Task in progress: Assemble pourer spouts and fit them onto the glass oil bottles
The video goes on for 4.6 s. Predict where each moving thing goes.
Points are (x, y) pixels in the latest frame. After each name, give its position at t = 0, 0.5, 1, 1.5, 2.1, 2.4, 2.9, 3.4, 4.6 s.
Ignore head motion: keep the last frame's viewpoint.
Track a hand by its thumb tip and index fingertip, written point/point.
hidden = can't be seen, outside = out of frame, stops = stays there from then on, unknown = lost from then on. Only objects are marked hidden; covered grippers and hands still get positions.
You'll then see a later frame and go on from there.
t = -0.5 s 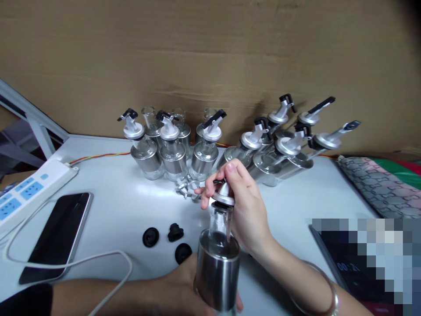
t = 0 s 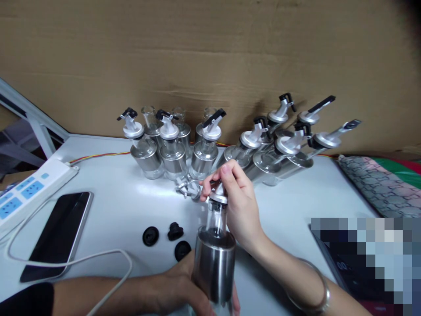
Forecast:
glass oil bottle with steel sleeve: (214, 263) (209, 260) (236, 179) (229, 167) (232, 162) stops
assembled silver pourer with black lever: (218, 192) (207, 184) (294, 136) (252, 141) (254, 137) stops
black round stopper: (151, 235) (151, 235) (151, 235) (151, 235) (151, 235) (151, 235) (151, 235) (151, 235) (176, 238)
black round stopper: (175, 231) (175, 231) (175, 231) (175, 231) (175, 231) (176, 231) (178, 231) (170, 231) (180, 216)
right hand: (218, 164)/(217, 182) (190, 188)/(199, 176) (260, 144)/(273, 131) (234, 147)/(243, 127) (191, 204)/(177, 185) (158, 255)/(143, 235) (173, 243)/(172, 228) (175, 240)/(168, 233) (170, 244)/(179, 225)

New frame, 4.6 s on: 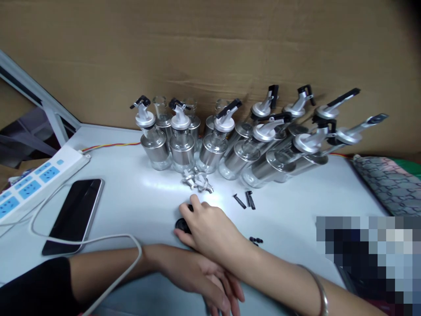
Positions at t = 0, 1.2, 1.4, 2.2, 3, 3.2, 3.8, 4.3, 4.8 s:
black round stopper: (182, 226) (175, 217) stops
silver spout body: hidden (205, 192) (208, 187) (232, 227) (229, 224) stops
left hand: outside/(236, 307) (232, 297)/(238, 286) (231, 273)/(234, 268) (229, 230)/(229, 260) (231, 233)/(232, 255) (231, 233)/(232, 255) (233, 237)/(228, 261) stops
right hand: (176, 231)/(185, 215) (197, 195)/(205, 189) (209, 190)/(210, 185) (237, 212)/(225, 207) (243, 226)/(244, 230) (242, 216)/(242, 220) (235, 216)/(239, 222) (238, 211)/(238, 211) (236, 214)/(232, 213)

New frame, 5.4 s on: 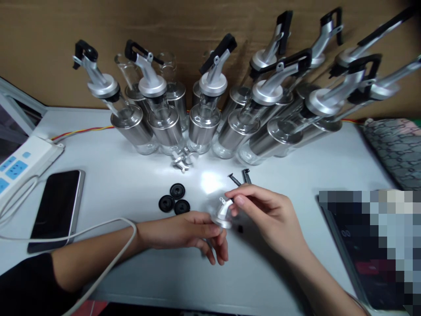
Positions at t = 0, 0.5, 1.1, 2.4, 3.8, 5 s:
black round stopper: (182, 206) (182, 206) (182, 206) hidden (218, 212) (215, 212)
silver spout body: (224, 215) (223, 217) (224, 221) (242, 204) (244, 214) (226, 209)
small black spout tip: (233, 200) (235, 204) (236, 210) (249, 189) (242, 207) hidden
left hand: (225, 228)/(218, 248) (225, 229)/(219, 250) (226, 233)/(221, 255) (196, 217)/(207, 217) (204, 223)/(217, 228) (206, 221)/(208, 226)
right hand: (232, 196)/(226, 199) (235, 194)/(229, 203) (235, 200)/(220, 214) (249, 178)/(236, 194) (211, 216)/(229, 222) (222, 195)/(224, 204)

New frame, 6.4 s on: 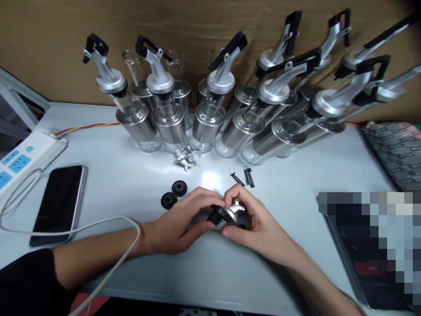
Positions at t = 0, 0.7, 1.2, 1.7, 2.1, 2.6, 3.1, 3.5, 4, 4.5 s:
black round stopper: (220, 215) (218, 213) (213, 208) (219, 214) (222, 217) (221, 217) (221, 217) (220, 212) (217, 219) (217, 218)
silver spout body: (232, 212) (233, 209) (242, 201) (238, 203) (235, 206) (236, 210) (235, 211) (233, 208) stops
left hand: (216, 227)/(230, 209) (212, 222)/(227, 200) (208, 219)/(222, 195) (215, 227)/(229, 204) (218, 233)/(230, 208) (217, 233)/(227, 209) (215, 229)/(228, 214) (216, 227)/(234, 202) (214, 228)/(238, 215) (216, 232)/(238, 209)
right hand: (216, 223)/(228, 211) (219, 221)/(232, 208) (227, 201)/(242, 200) (224, 205)/(238, 201) (224, 217)/(233, 206) (218, 221)/(234, 210) (215, 224)/(233, 211) (216, 218)/(231, 209) (218, 216)/(225, 208) (217, 216)/(225, 211)

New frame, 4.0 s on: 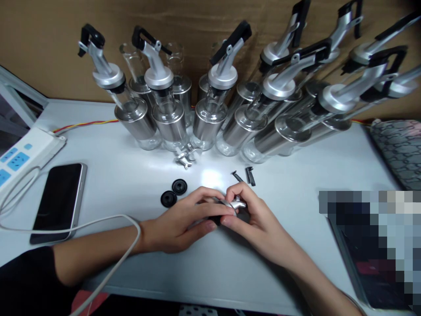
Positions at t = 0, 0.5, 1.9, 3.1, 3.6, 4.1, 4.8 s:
silver spout body: (235, 205) (233, 207) (232, 214) (222, 205) (219, 204) (215, 206) (215, 210)
left hand: (214, 227)/(239, 215) (216, 232)/(240, 208) (221, 235)/(231, 219) (218, 229)/(209, 220) (215, 225)/(207, 218) (213, 232)/(203, 220) (207, 233)/(204, 222)
right hand: (219, 215)/(226, 207) (217, 215)/(225, 210) (209, 228)/(221, 216) (217, 220)/(214, 203) (219, 220)/(214, 202) (222, 227)/(217, 212) (218, 236)/(212, 214)

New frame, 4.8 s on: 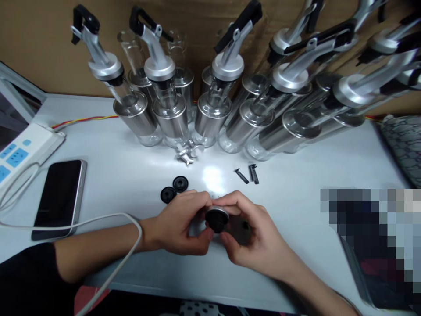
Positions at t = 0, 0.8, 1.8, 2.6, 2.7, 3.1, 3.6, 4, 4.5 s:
black round stopper: (216, 219) (215, 222) (210, 203) (207, 206) stops
silver spout body: (218, 209) (216, 211) (218, 196) (215, 200) stops
black spout lever: (241, 176) (241, 176) (241, 176) (239, 176) (242, 174) (235, 180) (229, 187) (226, 188) (225, 190)
left hand: (209, 232)/(206, 220) (207, 229)/(202, 224) (211, 209)/(223, 202) (209, 214)/(217, 180) (209, 214)/(219, 180) (209, 214)/(222, 181) (209, 214)/(219, 169) (209, 215)/(222, 173) (210, 215)/(224, 183)
right hand: (220, 235)/(215, 213) (223, 234)/(226, 229) (247, 186)/(239, 182) (247, 186)/(245, 191) (248, 185)/(245, 188) (245, 184)/(241, 187) (234, 197)/(241, 204) (231, 200)/(237, 206) (231, 203)/(234, 209)

